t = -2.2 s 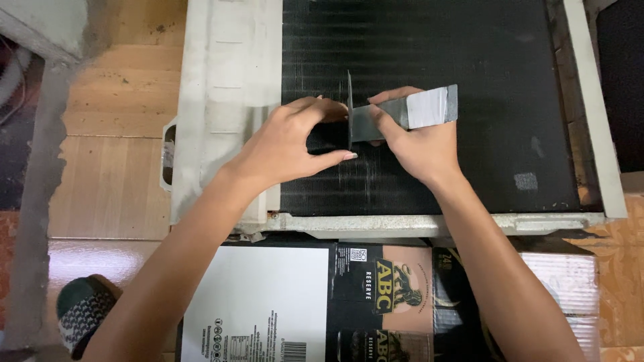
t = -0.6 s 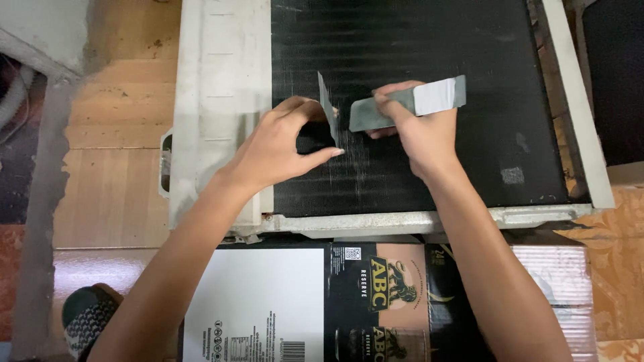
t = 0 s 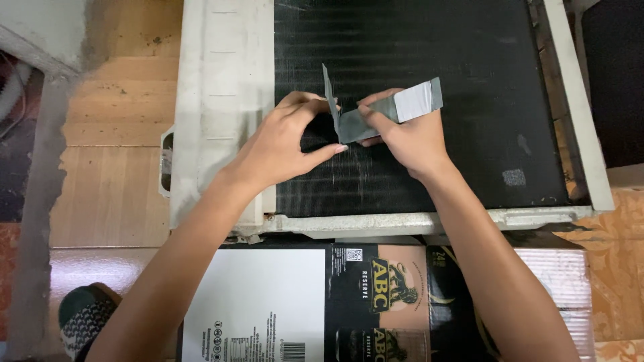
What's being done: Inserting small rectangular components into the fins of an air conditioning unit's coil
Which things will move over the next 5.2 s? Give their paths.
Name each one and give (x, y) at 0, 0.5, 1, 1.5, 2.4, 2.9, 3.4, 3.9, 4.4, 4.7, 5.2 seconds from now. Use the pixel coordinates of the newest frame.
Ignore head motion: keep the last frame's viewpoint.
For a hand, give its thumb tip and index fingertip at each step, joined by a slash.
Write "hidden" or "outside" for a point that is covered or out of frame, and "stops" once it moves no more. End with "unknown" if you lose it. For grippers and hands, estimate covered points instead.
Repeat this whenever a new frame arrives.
plain gray metal strip: (331, 103) (326, 106) (279, 62) (278, 93) (330, 108) (361, 166) (329, 197) (331, 192) (331, 190) (330, 186) (317, 151)
gray metal strip with white label: (390, 111) (418, 92) (421, 86) (431, 73) (442, 133) (456, 185) (419, 188) (439, 190) (457, 190) (448, 187) (463, 179)
left hand: (341, 150)/(333, 108) (342, 151)/(336, 99) (312, 116)/(294, 71) (302, 114)/(291, 68) (332, 123)/(337, 86) (347, 179)/(369, 140) (333, 210)/(329, 158) (329, 209)/(324, 166) (325, 211)/(326, 163) (321, 201)/(324, 158) (346, 173)/(325, 180)
right hand: (363, 111)/(362, 107) (393, 80)/(392, 77) (401, 74)/(400, 66) (408, 68)/(433, 60) (441, 141)/(450, 111) (456, 173)/(471, 147) (430, 194)/(441, 153) (443, 187)/(460, 158) (449, 195)/(459, 168) (452, 180)/(461, 157) (455, 173)/(462, 159)

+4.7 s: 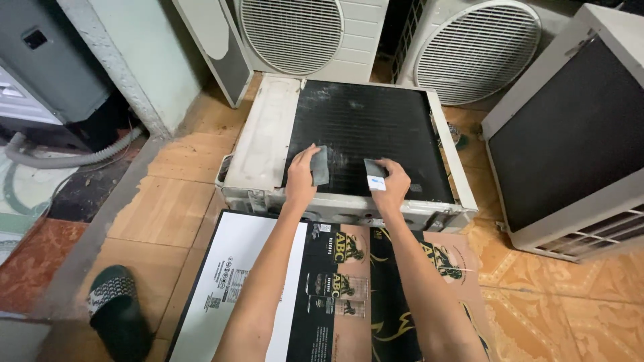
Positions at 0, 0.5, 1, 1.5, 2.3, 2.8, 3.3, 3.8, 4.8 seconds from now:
plain gray metal strip: (320, 166) (316, 150) (322, 159) (329, 163) stops
gray metal strip with white label: (375, 175) (381, 171) (397, 166) (381, 169) (372, 171) (372, 174) (372, 171) stops
left hand: (315, 176)/(319, 149) (328, 160)/(318, 166) (337, 168)/(325, 151) (341, 163)/(332, 159) (345, 162)/(333, 160) (346, 162)/(333, 162) (342, 159)/(331, 156) stops
right hand: (376, 170)/(379, 160) (377, 166)/(380, 162) (379, 168)/(383, 159) (379, 163)/(375, 162) (371, 171)/(374, 161) (375, 171)/(375, 165) (376, 165)/(377, 163) (381, 162)/(378, 161) (387, 157)/(382, 161)

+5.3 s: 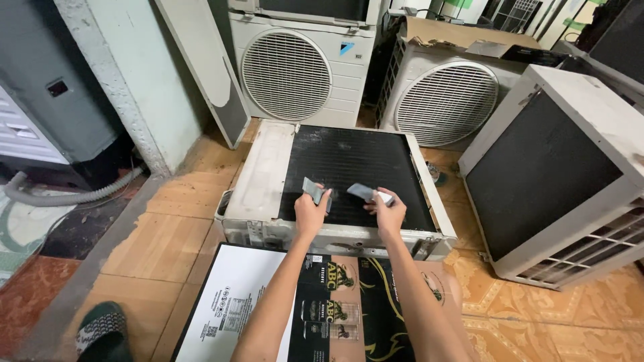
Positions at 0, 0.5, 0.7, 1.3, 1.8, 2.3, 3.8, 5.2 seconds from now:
plain gray metal strip: (316, 193) (324, 190) (328, 192) (323, 191) (323, 191) (328, 202) (322, 199) (322, 199)
gray metal strip with white label: (370, 195) (362, 195) (360, 198) (379, 189) (358, 196) (396, 189) (365, 252) (351, 260)
left hand: (329, 191)/(323, 191) (325, 200)/(325, 182) (327, 202)/(326, 186) (326, 193)/(319, 181) (330, 201)/(324, 177) (351, 209)/(330, 186) (366, 285)/(365, 279) (357, 273)/(358, 278)
right hand: (375, 192)/(377, 187) (369, 200)/(370, 190) (371, 205)/(370, 191) (373, 193)/(377, 193) (366, 205)/(371, 206) (380, 189)/(375, 199) (359, 253)/(346, 261) (360, 251)/(334, 253)

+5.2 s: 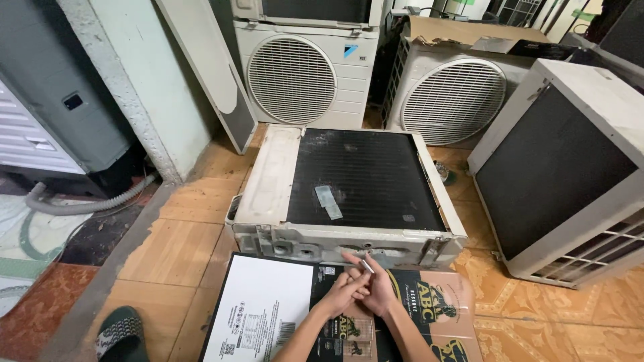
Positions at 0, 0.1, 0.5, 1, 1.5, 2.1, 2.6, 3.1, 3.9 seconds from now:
gray metal strip with white label: (359, 262) (360, 263) (376, 260) (381, 260) (369, 257) (345, 261) (352, 257) (363, 257) (366, 254)
left hand: (366, 275)/(368, 280) (368, 277)/(367, 281) (359, 272)/(362, 276) (356, 270)/(361, 278) (297, 248)/(325, 244) (285, 251)/(329, 244) (291, 249)/(333, 245) (299, 249)/(339, 247) (313, 250)/(350, 263)
right hand: (369, 254)/(343, 256) (368, 253)/(343, 258) (367, 254)/(355, 271) (367, 259)/(357, 274) (346, 267)/(347, 266) (328, 280)/(327, 282) (332, 274)/(333, 273) (333, 275)/(340, 274) (336, 276)/(341, 269)

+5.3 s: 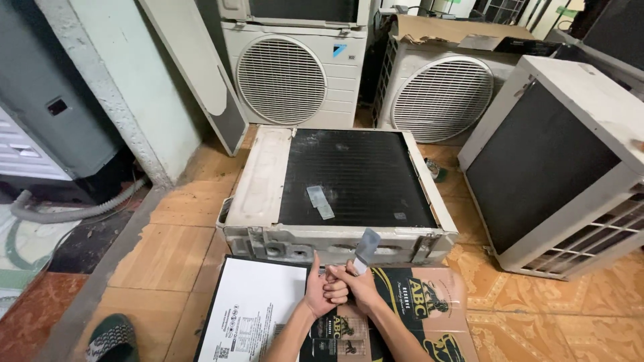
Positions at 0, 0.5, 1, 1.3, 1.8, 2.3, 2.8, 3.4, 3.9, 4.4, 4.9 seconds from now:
plain gray metal strip: (320, 202) (320, 202) (320, 202) (320, 202) (320, 202) (320, 202) (320, 202) (320, 202) (320, 202) (323, 204) (304, 177)
gray metal strip with white label: (365, 250) (371, 255) (354, 267) (350, 269) (408, 200) (406, 219) (408, 218) (433, 224) (428, 232) (424, 240) (424, 242)
left hand: (311, 251)/(343, 273) (321, 273)/(327, 275) (327, 279)/(331, 282) (333, 280)/(338, 283) (302, 208)/(301, 200) (282, 215)/(279, 219) (284, 218)/(282, 222) (290, 217)/(288, 221) (333, 218)/(321, 191) (331, 214)/(323, 192) (285, 162)/(293, 165)
right hand: (335, 269)/(335, 272) (363, 263)/(361, 247) (359, 280)/(352, 271) (357, 283)/(348, 271) (414, 212)/(410, 205) (417, 235)/(414, 227) (420, 233)/(419, 225) (436, 236)/(427, 230) (436, 243)/(433, 234) (427, 244)/(426, 232) (426, 245)/(424, 233)

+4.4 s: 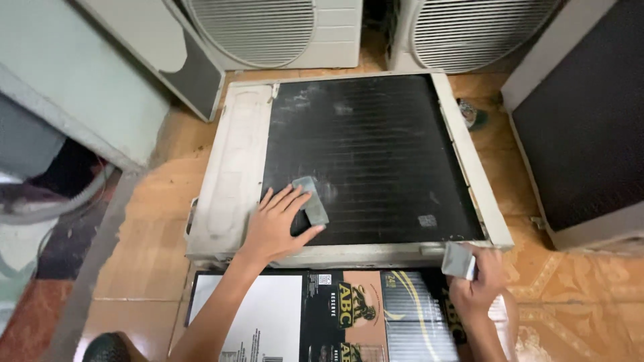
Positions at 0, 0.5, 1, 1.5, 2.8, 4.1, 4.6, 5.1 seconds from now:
plain gray metal strip: (311, 201) (282, 162) (302, 119) (319, 106) (325, 244) hidden hidden (225, 347)
gray metal strip with white label: (459, 261) (459, 260) (473, 239) (452, 97) (436, 96) (428, 102) (431, 101) (441, 107)
left hand: (319, 228)/(306, 195) (244, 153)/(259, 153) (292, 110)/(294, 111) (330, 101)/(311, 91) (345, 237)/(338, 225) outside (245, 351)/(248, 338) (210, 326)/(217, 313)
right hand: (464, 268)/(463, 249) (462, 264)/(458, 247) (467, 237)/(471, 223) (466, 113)/(457, 115) (437, 98)/(439, 104) (431, 102)/(440, 107) (434, 104)/(438, 108) (448, 100)/(457, 109)

